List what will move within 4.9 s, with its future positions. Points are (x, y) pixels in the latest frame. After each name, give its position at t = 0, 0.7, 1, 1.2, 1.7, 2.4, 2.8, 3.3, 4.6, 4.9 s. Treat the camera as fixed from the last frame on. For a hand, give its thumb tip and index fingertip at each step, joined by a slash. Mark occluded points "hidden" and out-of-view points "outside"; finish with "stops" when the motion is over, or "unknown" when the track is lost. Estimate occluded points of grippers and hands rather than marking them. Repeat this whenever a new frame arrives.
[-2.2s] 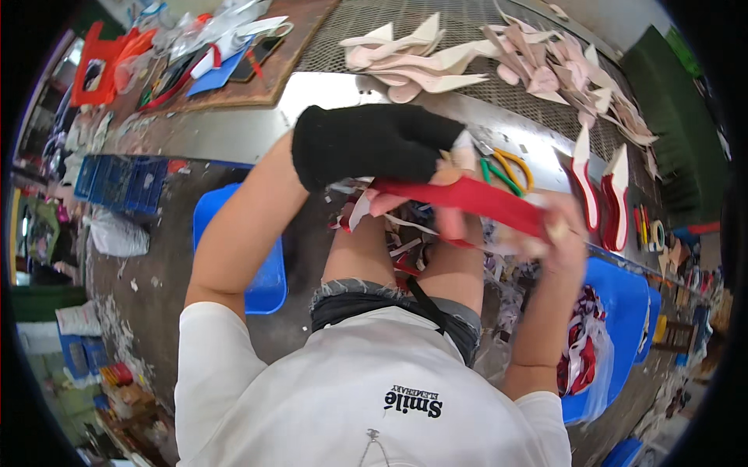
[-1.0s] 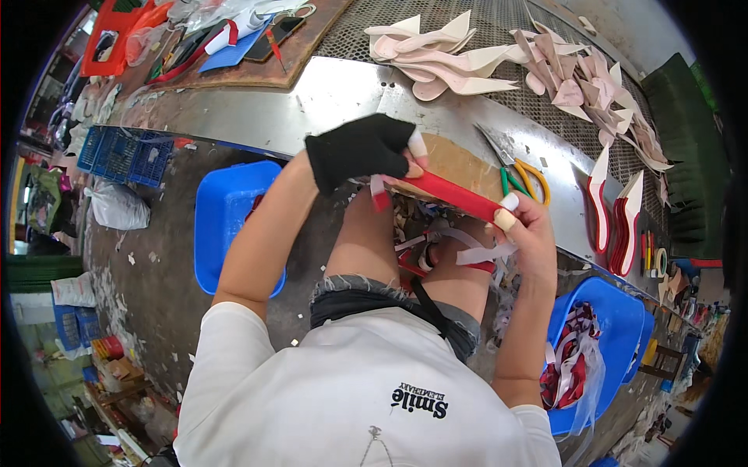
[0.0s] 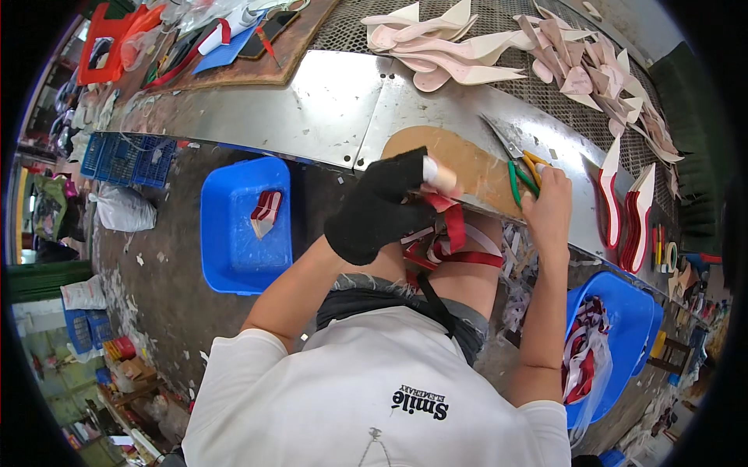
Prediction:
red ribbon strip: (451, 222) (442, 225) (445, 232) (436, 248) (439, 243) (463, 217) (466, 212) (464, 172) (492, 171) (480, 169)
green and yellow scissors: (518, 160) (489, 273) (480, 270) (486, 272) (535, 215) (557, 161) stops
pink insole with cream pointed toe: hidden hidden hidden hidden hidden (424, 29) (434, 7) (452, 35) (418, 67) (398, 76)
left hand: (444, 212)/(453, 184) (431, 231)/(435, 194) (429, 241)/(434, 208) (427, 244)/(433, 213) (435, 242)/(443, 224) (428, 30)/(411, 13) (436, 32)/(411, 8) (456, 66)/(442, 67) (416, 33)/(413, 22) (374, 40)/(372, 29)
right hand: (534, 187)/(541, 166) (489, 294)/(499, 281) (481, 293)/(497, 271) (486, 294)/(507, 277) (529, 239)/(546, 220) (494, 177)/(484, 176) (483, 180)/(476, 172) (466, 97)/(456, 94) (461, 36)/(473, 55) (461, 18)/(466, 34)

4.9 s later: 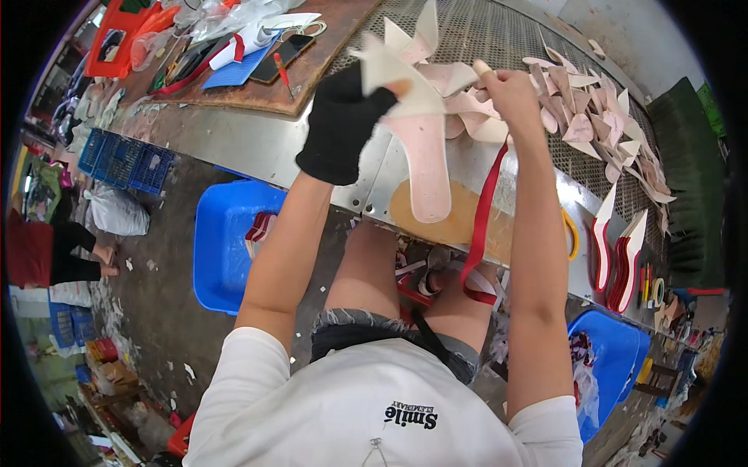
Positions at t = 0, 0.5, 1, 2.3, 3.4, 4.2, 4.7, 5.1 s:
red ribbon strip: (483, 219) (482, 285) (466, 290) (462, 254) (491, 220) (503, 252) (514, 239) (499, 233)
pink insole with cream pointed toe: (418, 131) (436, 176) (454, 191) (463, 203) (473, 219) (457, 255) (457, 229) (475, 226)
left hand: (400, 91)/(397, 78) (401, 151)/(400, 137) (436, 187)/(437, 151) (447, 188)/(456, 169) (470, 206)/(475, 186) (445, 253)/(446, 237) (467, 212)/(471, 211) (484, 180)/(488, 180)
right hand: (480, 68)/(482, 84) (516, 234)/(509, 225) (500, 240)/(498, 230) (468, 189)/(470, 185) (505, 239)/(509, 225) (527, 250)/(528, 251) (517, 265)/(512, 265) (494, 251)/(504, 235)

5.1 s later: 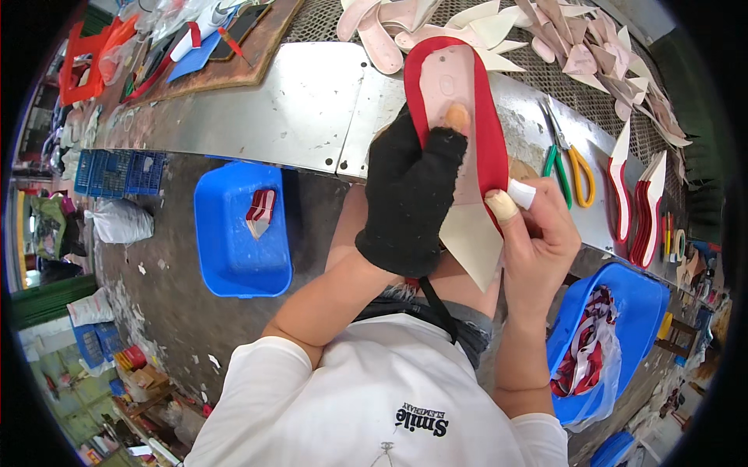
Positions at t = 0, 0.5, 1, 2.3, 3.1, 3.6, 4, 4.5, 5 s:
red ribbon strip: (493, 175) (492, 159) (494, 179) (466, 165) (440, 251) (436, 257) hidden hidden hidden
green and yellow scissors: (562, 152) (562, 152) (562, 152) (473, 272) (528, 161) stops
pink insole with cream pointed toe: (460, 169) (471, 175) (450, 176) (423, 186) (451, 185) (464, 192) (476, 207) (475, 216) (475, 217)
left hand: (457, 105)/(468, 108) (475, 106)/(483, 109) (463, 140)/(470, 153) (411, 152)/(427, 163) (458, 161)/(460, 164) (482, 178)/(476, 176) (480, 160)/(473, 165) (493, 217)/(484, 208) (496, 219)/(488, 210)
right hand: (491, 199)/(502, 178) (486, 191)/(496, 183) (511, 191)/(508, 172) (447, 305)/(467, 276) (531, 205)/(514, 197) (490, 208)/(502, 221) (482, 204)/(504, 214) (522, 140)/(518, 151) (511, 139)/(519, 146)

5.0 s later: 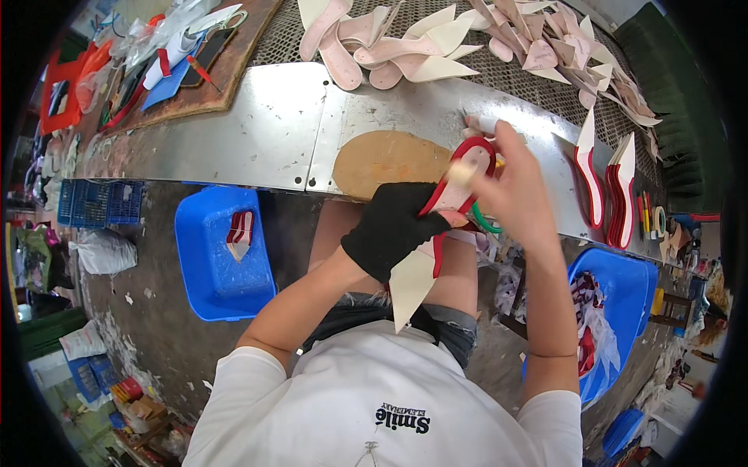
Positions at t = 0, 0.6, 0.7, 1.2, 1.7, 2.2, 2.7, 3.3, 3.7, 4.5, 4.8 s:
red ribbon strip: hidden hidden hidden hidden hidden hidden (417, 206) (423, 231) (428, 191) (438, 200) (237, 294)
pink insole with cream pointed toe: (439, 219) (435, 222) (432, 230) (442, 189) (465, 198) (467, 197) (453, 154) (460, 161) (630, 179) (625, 186) (625, 186)
left hand: (461, 220)/(453, 212) (464, 244)/(456, 220) (440, 233)/(470, 215) (439, 188)/(428, 142) (442, 237)/(441, 213) (444, 240)/(438, 218) (423, 139)/(431, 142) (434, 157)/(432, 164) (404, 176)/(424, 133) (385, 195)/(444, 173) unknown
right hand: (467, 142)/(476, 147) (467, 157)/(460, 129) (474, 180)/(455, 119) (452, 208)/(448, 201) (510, 130)/(503, 134) (506, 121)/(514, 104) (467, 200)/(454, 195) (448, 223)/(492, 161) (628, 195)/(644, 198) (403, 252)/(400, 234) (532, 322)/(527, 307)

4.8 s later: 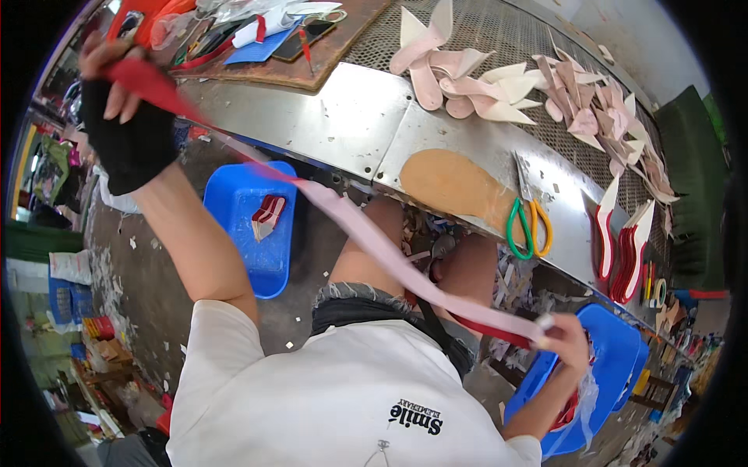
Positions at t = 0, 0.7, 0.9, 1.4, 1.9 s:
red ribbon strip: (345, 216) (442, 222) (451, 221) (467, 226) (488, 243)
green and yellow scissors: (527, 210) (554, 192) (566, 190) stops
left hand: (80, 66)/(87, 56) (463, 191)/(468, 209) (453, 193)/(467, 214) (446, 152)/(448, 155) (423, 49)/(403, 26)
right hand: (536, 345)/(534, 332) (534, 204)/(542, 181) (481, 206)/(474, 181) (534, 203)/(525, 193) (505, 202)/(505, 183)

